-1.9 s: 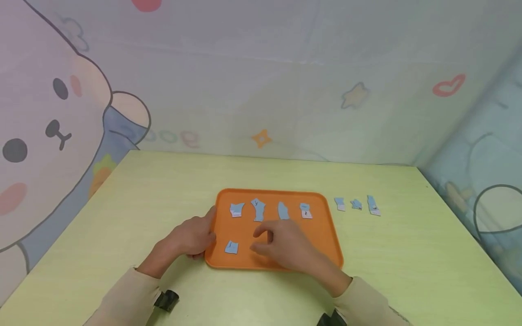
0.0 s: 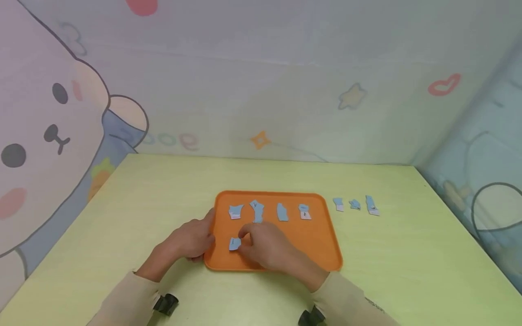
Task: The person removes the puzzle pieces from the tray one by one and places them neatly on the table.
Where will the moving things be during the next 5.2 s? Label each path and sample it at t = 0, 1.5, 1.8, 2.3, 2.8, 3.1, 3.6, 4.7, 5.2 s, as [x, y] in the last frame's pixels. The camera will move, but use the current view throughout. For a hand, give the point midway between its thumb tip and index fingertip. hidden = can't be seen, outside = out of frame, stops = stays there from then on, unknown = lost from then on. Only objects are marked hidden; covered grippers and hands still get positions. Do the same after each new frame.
small squarish blue puzzle piece: [235, 244] [305, 215] [315, 213] [331, 210] [342, 205] [355, 203] [371, 200] [388, 205] [387, 205]
right hand: [241, 238] [304, 214] [314, 212] [328, 209] [341, 206] [350, 202] [366, 200] [382, 202] [381, 201]

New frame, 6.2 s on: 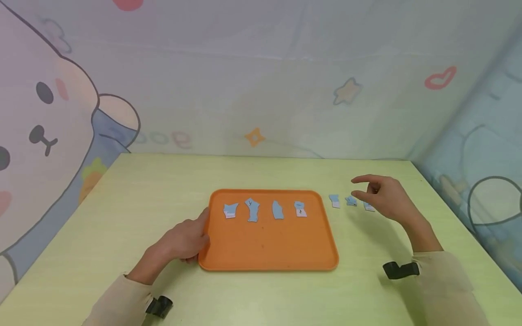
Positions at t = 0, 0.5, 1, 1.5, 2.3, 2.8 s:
right hand: [345, 188] [325, 194] [310, 199] [303, 204] [299, 206] [299, 207]

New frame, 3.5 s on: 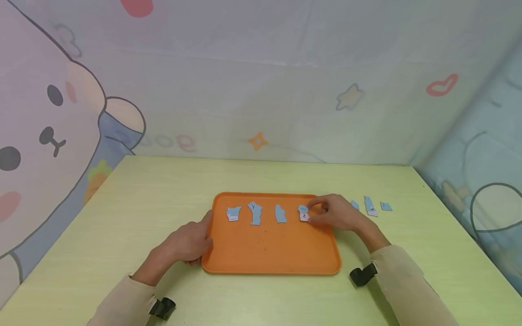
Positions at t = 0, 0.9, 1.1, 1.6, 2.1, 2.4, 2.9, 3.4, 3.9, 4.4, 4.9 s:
blue and white puzzle piece with a dark mark: [303, 214] [312, 213] [313, 213] [319, 212] [326, 213] [331, 213] [338, 215] [342, 218] [342, 221] stops
right hand: [303, 212] [311, 212] [313, 212] [318, 212] [325, 212] [329, 212] [336, 213] [339, 216] [341, 219] stops

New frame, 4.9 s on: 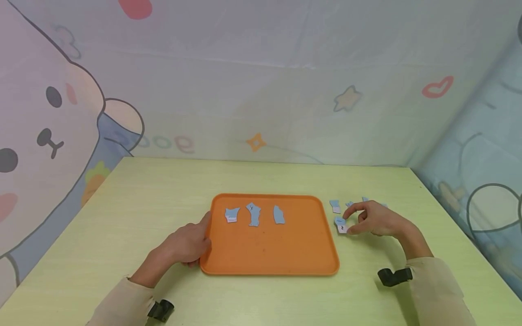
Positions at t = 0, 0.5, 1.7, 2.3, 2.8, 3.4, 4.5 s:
right hand: [339, 222] [338, 224] [333, 215] [322, 212] [311, 211] [297, 210] [286, 211]

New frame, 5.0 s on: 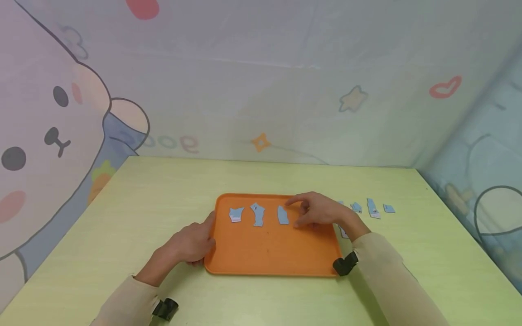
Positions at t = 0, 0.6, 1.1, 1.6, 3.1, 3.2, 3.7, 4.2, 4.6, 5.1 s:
long pointed blue puzzle piece: [283, 216] [283, 216] [282, 215] [283, 215] [293, 216] [295, 216] [303, 221] [309, 225] [314, 223] [321, 221]

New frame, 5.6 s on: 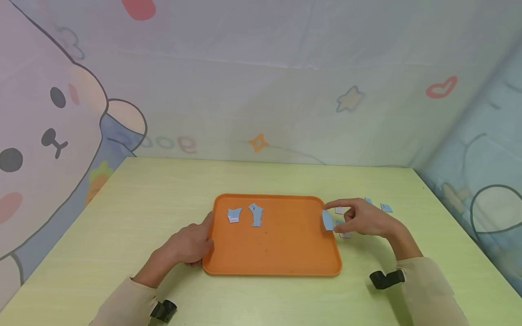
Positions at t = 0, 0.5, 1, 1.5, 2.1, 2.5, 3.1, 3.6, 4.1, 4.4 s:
long pointed blue puzzle piece: [328, 220] [337, 219] [344, 220] [352, 223] [360, 226] [361, 227] [361, 230] [361, 230] hidden hidden
right hand: [323, 217] [331, 216] [339, 217] [347, 220] [354, 222] [354, 223] [345, 211] [322, 206] [297, 203] [286, 202]

